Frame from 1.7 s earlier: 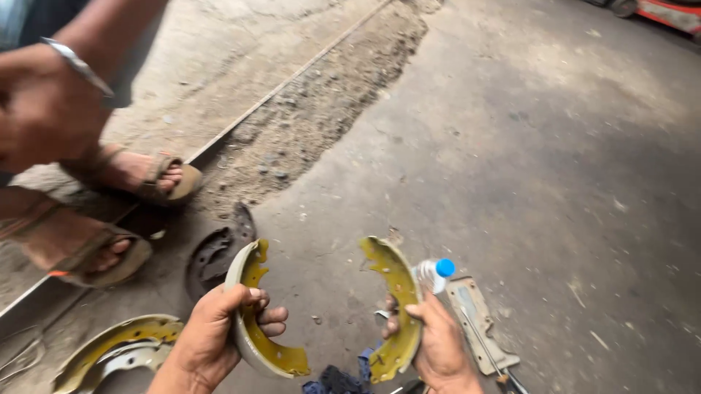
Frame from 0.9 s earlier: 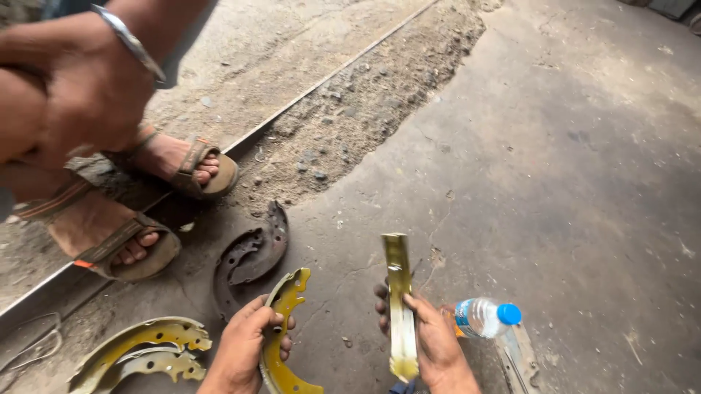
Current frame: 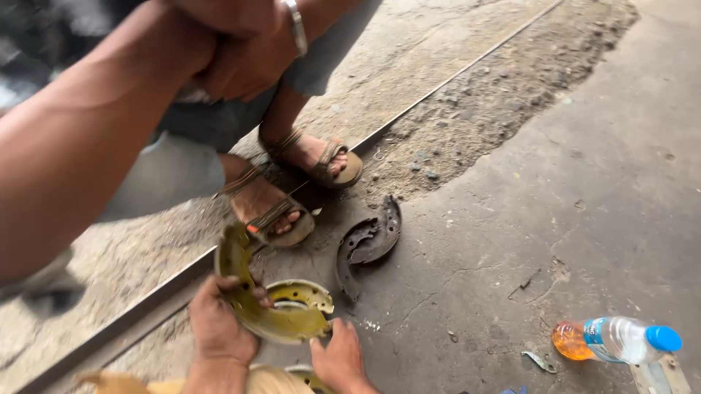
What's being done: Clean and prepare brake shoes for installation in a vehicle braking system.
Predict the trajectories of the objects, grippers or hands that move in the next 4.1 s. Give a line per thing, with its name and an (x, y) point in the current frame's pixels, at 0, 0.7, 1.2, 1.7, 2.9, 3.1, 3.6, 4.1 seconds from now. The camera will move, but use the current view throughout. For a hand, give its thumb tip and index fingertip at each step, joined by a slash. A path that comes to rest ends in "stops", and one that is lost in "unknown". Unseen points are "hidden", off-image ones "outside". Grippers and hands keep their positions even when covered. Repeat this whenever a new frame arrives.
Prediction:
yellow brake shoe: (248, 304) (265, 311) (468, 261) (433, 315) (393, 297) (386, 297) (394, 301) (350, 292)
yellow brake shoe: (294, 291) (340, 312) (517, 270) (493, 327) (479, 262) (487, 272) stops
left hand: (227, 281)/(240, 271) (275, 276)/(275, 261) (491, 291)/(473, 257) (452, 313)/(447, 302) (401, 288)/(394, 286) (394, 284)/(393, 284) (363, 249)/(405, 264) (351, 248)/(353, 260)
right hand: (315, 350)/(326, 332) (376, 305)/(389, 304) (515, 254)/(544, 264) (501, 314)/(505, 294) (482, 253)/(492, 253) (496, 275)/(502, 277) unknown

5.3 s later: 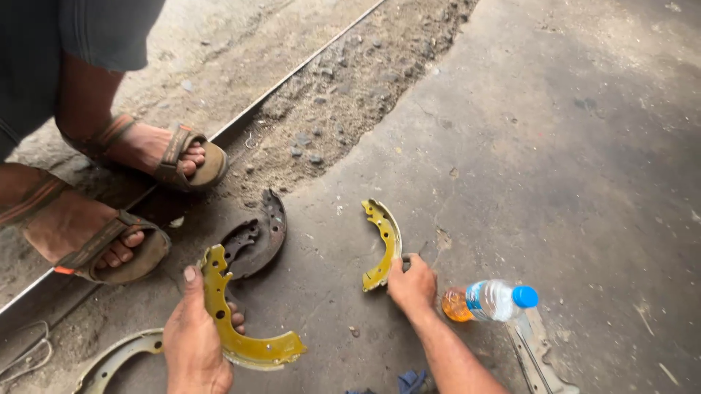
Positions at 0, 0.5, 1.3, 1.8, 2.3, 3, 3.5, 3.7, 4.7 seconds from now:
yellow brake shoe: (225, 325) (242, 336) (224, 340) (158, 357) (255, 337) (290, 354) (308, 347) (321, 338) (362, 353)
yellow brake shoe: (391, 243) (395, 264) stops
dark blue rag: (403, 384) (403, 384) (403, 384) (545, 343) (603, 342) outside outside (525, 371) hidden
flat dark metal lever: hidden (499, 360) outside outside outside (512, 348) (572, 391) (567, 360) hidden
left hand: (190, 271)/(221, 291) (206, 272)/(251, 288) (175, 290)/(221, 291) (96, 304)/(161, 302) (227, 276)/(257, 289) (317, 316)/(309, 312) (340, 323)/(331, 313) (346, 355)/(338, 332) (363, 373)/(339, 360)
right hand: (395, 257)/(403, 260) (488, 353)/(500, 349) outside/(410, 357) (543, 313)/(522, 313) (611, 337)/(601, 313) (506, 363)/(513, 355) (549, 391)/(571, 393) (538, 356)/(553, 360) outside

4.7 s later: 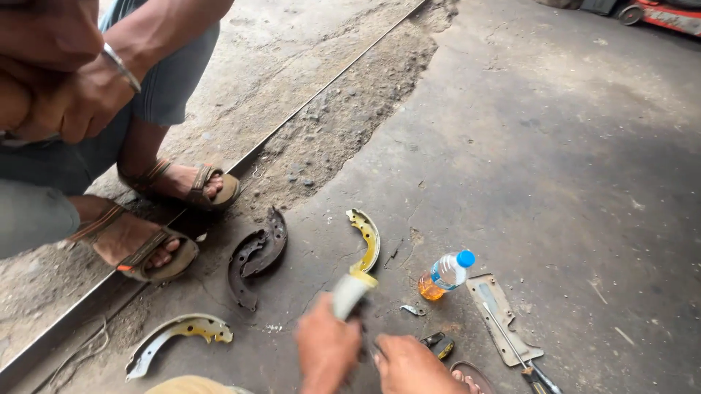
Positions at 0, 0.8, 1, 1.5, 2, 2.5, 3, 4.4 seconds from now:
yellow brake shoe: (348, 298) (313, 289) (336, 308) (327, 346) (318, 339) (367, 339) (338, 347) (334, 322)
dark blue rag: hidden (330, 314) (342, 340) (355, 333) (345, 345) (386, 367) (422, 335) (398, 345)
flat dark metal lever: hidden (368, 367) outside (419, 341) (384, 307) (414, 299) (445, 291) hidden
left hand: (349, 310)/(332, 304) (326, 306)/(313, 293) (343, 327)/(341, 306) (354, 332)/(352, 294) (344, 319)/(352, 313) (386, 335)/(380, 330) (351, 304)/(350, 312) (360, 314)/(352, 302)
right hand: (380, 358)/(383, 351) (390, 358)/(386, 358) (390, 376)/(383, 372) (428, 342)/(430, 339) (398, 324)/(389, 309) (391, 308)/(389, 306) (434, 296)/(433, 291) (395, 300)/(397, 305)

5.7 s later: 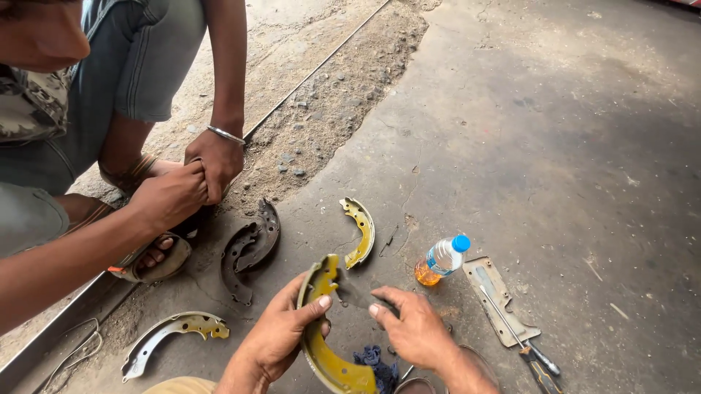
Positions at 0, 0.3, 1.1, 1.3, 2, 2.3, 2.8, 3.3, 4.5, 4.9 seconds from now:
yellow brake shoe: (314, 337) (310, 341) (311, 348) (312, 347) (320, 342) (312, 348) (318, 338) (317, 338) (323, 320) (320, 328)
flat dark metal lever: (361, 297) (361, 299) (358, 302) (357, 302) (351, 313) (363, 308) (368, 299) (364, 301) (358, 289) (347, 309)
right hand: (372, 310)/(372, 299) (373, 310)/(372, 299) (367, 312)/(368, 300) (368, 312)/(370, 300) (351, 322)/(348, 314) (369, 318)/(366, 309) (376, 306)/(381, 300) (372, 308)/(370, 304) (371, 300)/(364, 284) (348, 335)/(349, 319)

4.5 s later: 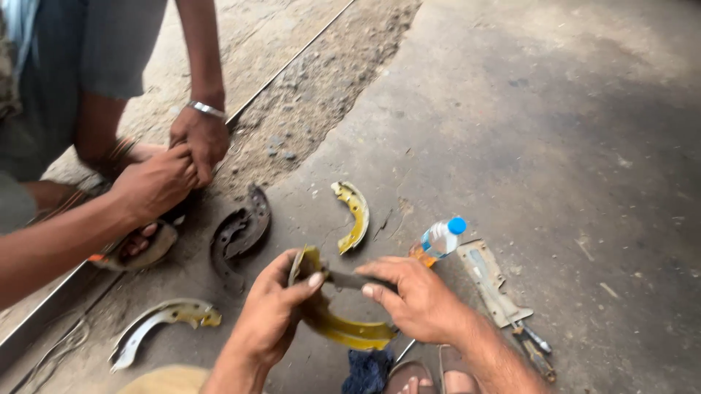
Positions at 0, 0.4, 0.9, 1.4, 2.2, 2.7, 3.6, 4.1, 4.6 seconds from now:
yellow brake shoe: (315, 312) (312, 320) (323, 339) (301, 332) (303, 329) (303, 329) (322, 281) (308, 312) (311, 308)
flat dark metal lever: (353, 280) (340, 300) (342, 324) (322, 339) (318, 317) (318, 318) (325, 321) (329, 322) (331, 321)
left hand: (319, 279)/(319, 260) (314, 279)/(316, 256) (332, 302)/(335, 276) (316, 310)/(311, 283) (301, 296)/(293, 260) (305, 303)/(300, 262) (316, 283)/(323, 271) (316, 295)/(314, 260) (314, 296)/(313, 260)
right hand: (365, 291)/(358, 274) (341, 327)/(342, 310) (335, 286)/(333, 275) (321, 279)/(332, 253) (361, 295)/(365, 290) (354, 297)/(359, 286) unknown

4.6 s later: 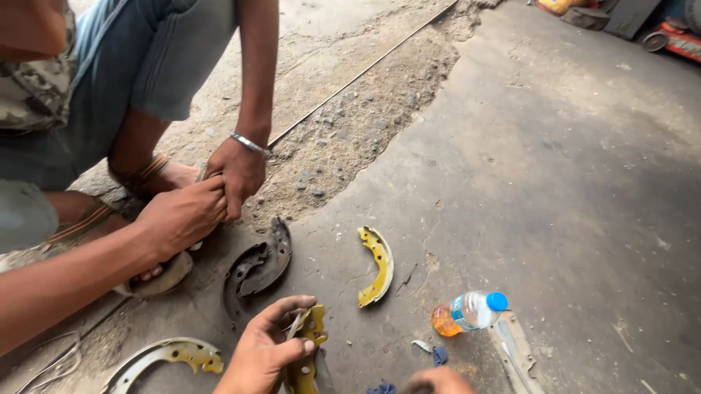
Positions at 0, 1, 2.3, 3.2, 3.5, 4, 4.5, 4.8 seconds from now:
yellow brake shoe: (305, 356) (305, 366) (313, 367) (356, 378) (354, 373) (359, 368) (358, 365) (362, 373)
flat dark metal lever: (323, 372) (325, 383) (328, 385) hidden hidden hidden hidden hidden
left hand: (308, 344)/(311, 304) (314, 348)/(317, 307) (324, 355)/(331, 321) (360, 374)/(368, 337) (357, 376)/(363, 334) (357, 381)/(366, 341) (354, 379)/(367, 343) (362, 379)/(368, 343)
right hand: outside/(410, 383) (319, 333)/(322, 317) (381, 348)/(387, 344) (383, 368)/(383, 356) (390, 369)/(389, 354) (373, 378)/(382, 354) outside/(375, 367) (443, 368)/(438, 347)

